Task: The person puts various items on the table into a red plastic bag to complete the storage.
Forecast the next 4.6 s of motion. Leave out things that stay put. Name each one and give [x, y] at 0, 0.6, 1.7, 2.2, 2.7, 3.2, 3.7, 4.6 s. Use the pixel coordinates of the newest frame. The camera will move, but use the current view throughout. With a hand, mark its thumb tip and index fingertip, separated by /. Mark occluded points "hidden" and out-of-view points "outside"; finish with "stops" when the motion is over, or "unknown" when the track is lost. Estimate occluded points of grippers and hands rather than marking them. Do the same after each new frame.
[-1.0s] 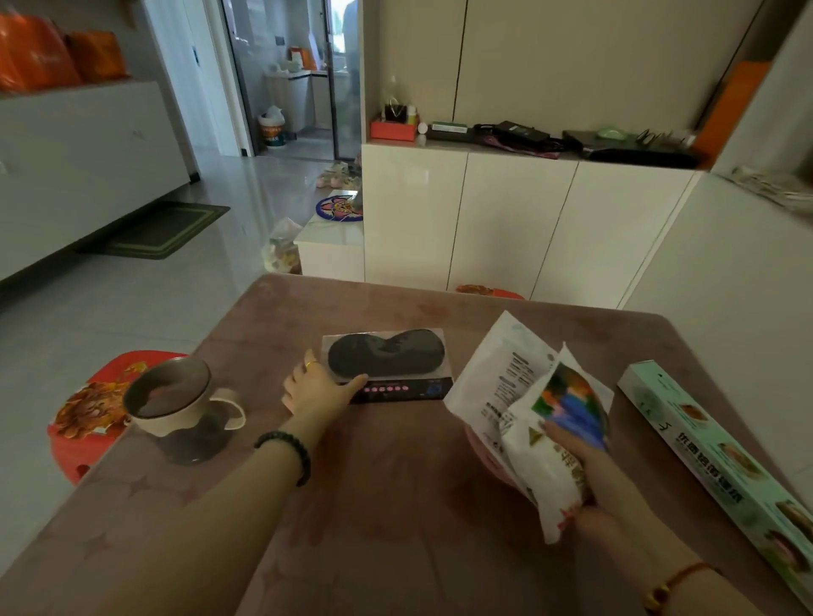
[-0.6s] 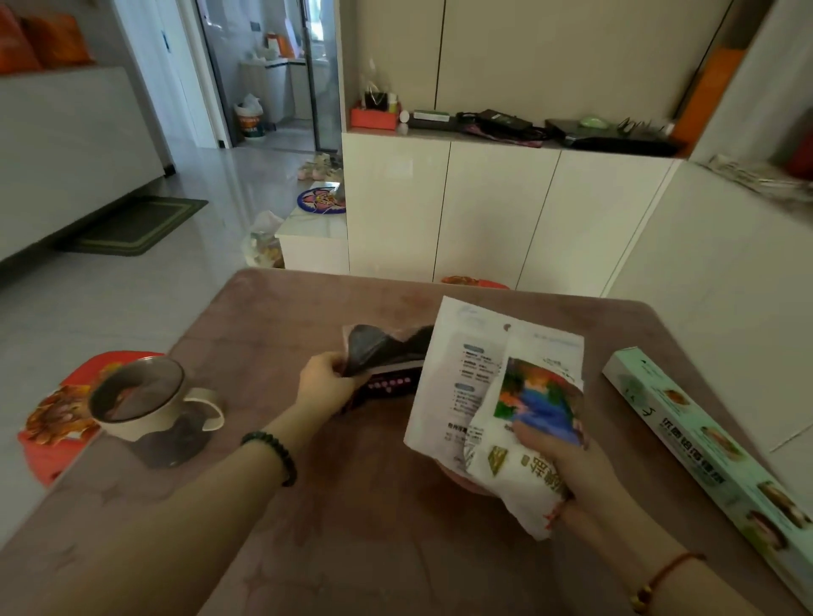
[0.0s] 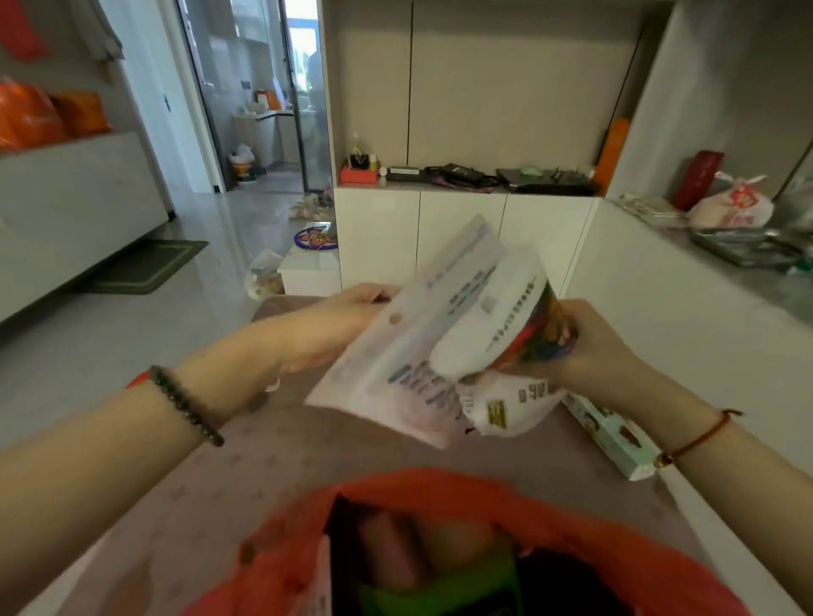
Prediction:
packaged black eye mask: [390, 392] [470, 608] [395, 503] [395, 503] [395, 503] [395, 503] [395, 503] hidden
bunch of white packets: [451, 343] outside [498, 565] stops
long light green foil box: [612, 434] [612, 434] [612, 434] [576, 403] [738, 278] outside outside hidden
red plastic bag: [457, 552] outside outside [409, 534] outside outside outside [402, 506]
left hand: [425, 322]/[444, 335] [349, 453]/[343, 458] [406, 477]/[391, 473] [397, 422]/[385, 441] [384, 406]/[369, 431] [398, 415]/[389, 458] [396, 451]/[383, 469] [247, 386]/[205, 349]
right hand: [489, 371]/[488, 333] outside [600, 421]/[585, 400] [589, 452]/[614, 451] outside/[711, 424] outside outside [278, 367]/[285, 310]

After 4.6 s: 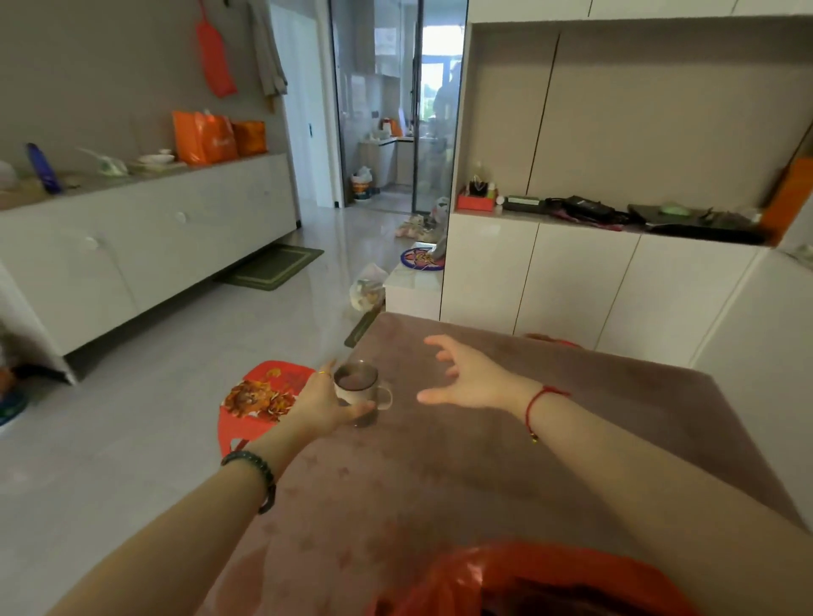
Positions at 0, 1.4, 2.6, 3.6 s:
beige and clear mug: [360, 391] outside outside outside
red plastic bag: [533, 584] outside outside [546, 541]
left hand: [376, 404]/[342, 360] outside/[587, 522] outside [393, 230]/[421, 247]
right hand: [414, 395]/[422, 336] outside outside outside

